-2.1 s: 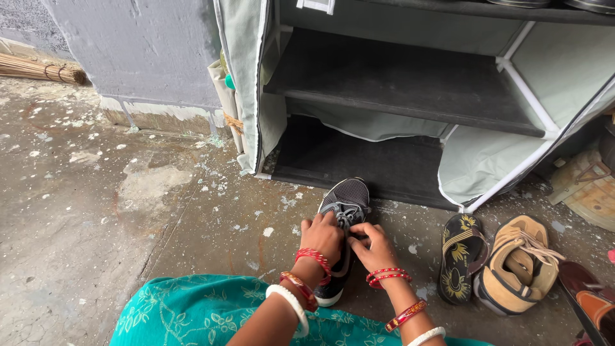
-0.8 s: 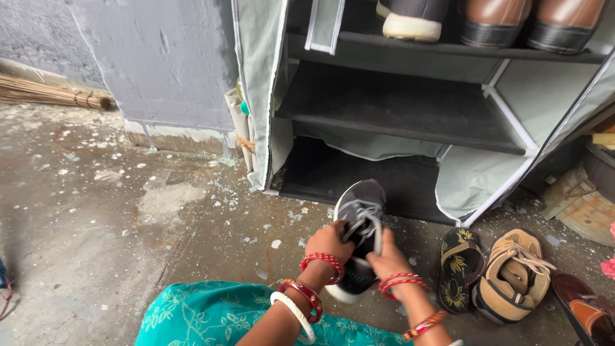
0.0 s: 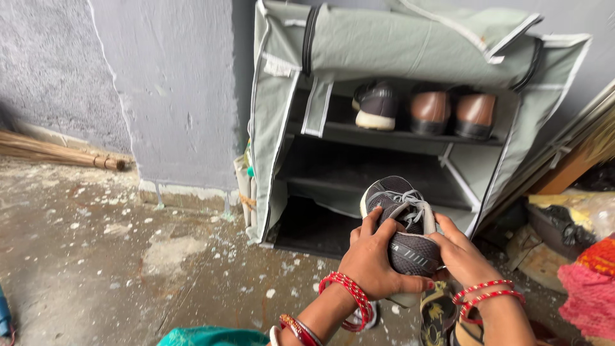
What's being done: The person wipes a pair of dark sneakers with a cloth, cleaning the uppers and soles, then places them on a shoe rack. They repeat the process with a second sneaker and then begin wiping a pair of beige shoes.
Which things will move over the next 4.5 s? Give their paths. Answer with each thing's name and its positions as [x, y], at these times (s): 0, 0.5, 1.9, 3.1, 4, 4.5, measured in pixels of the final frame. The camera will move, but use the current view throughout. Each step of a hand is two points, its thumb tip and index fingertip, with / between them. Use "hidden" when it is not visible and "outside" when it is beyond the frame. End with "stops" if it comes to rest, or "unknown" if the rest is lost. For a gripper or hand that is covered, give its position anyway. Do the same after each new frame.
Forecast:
dark sneaker with white sole: [404, 226] [397, 175] [342, 93] [333, 109] stops
dark sneaker with white sole: [376, 104] [376, 104] [376, 104] [376, 104] [376, 104] [370, 119]
left hand: [428, 295]/[398, 231] [429, 233]/[392, 182] [352, 106]/[326, 73] [338, 110]/[309, 97] [338, 113]/[313, 96] [348, 136]/[314, 95]
right hand: [426, 231]/[418, 215] [431, 230]/[425, 173] [346, 118]/[350, 85] [330, 122]/[341, 90] [328, 120]/[345, 94] [363, 116]/[370, 104]

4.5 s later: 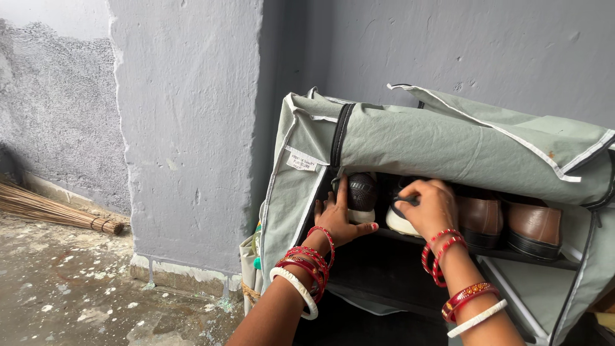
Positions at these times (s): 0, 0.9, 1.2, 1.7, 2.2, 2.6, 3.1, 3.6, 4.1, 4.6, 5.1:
dark sneaker with white sole: [361, 196] [362, 197] [361, 195] [355, 190] [353, 206] stops
dark sneaker with white sole: [406, 210] [408, 208] [408, 205] [412, 199] [405, 216] stops
left hand: [378, 228]/[340, 175] [380, 231]/[344, 175] [386, 230]/[345, 179] [407, 209]/[374, 179] [470, 247]/[433, 209] [533, 333]/[490, 281] outside outside outside outside outside
right hand: [396, 206]/[405, 192] [389, 219]/[432, 186] [390, 218]/[436, 178] [399, 214]/[444, 177] [451, 241]/[485, 207] [505, 318]/[527, 288] outside outside outside outside outside

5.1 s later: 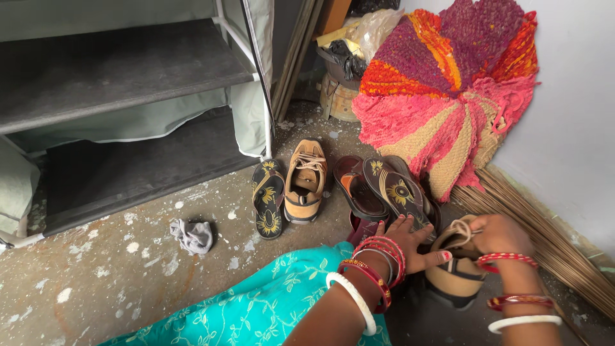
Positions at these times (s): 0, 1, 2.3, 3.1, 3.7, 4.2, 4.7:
beige lace-up shoe: [459, 261] [296, 152] [105, 249] [73, 253] [70, 255] [96, 249] [116, 250]
crumpled grey cloth: [193, 235] [193, 235] [193, 235] [158, 244] [144, 250] [162, 216] [135, 231]
left hand: [450, 257]/[429, 223] [317, 143]/[299, 129] [140, 260]/[106, 236] [136, 259]/[121, 256] [121, 225]/[104, 228] [150, 242]/[128, 229] [175, 259]/[133, 227]
right hand: [470, 242]/[469, 231] [342, 128]/[336, 111] [192, 240]/[173, 216] [150, 245]/[158, 239] [143, 242]/[142, 237] [171, 215]/[165, 201] [162, 227]/[134, 220]

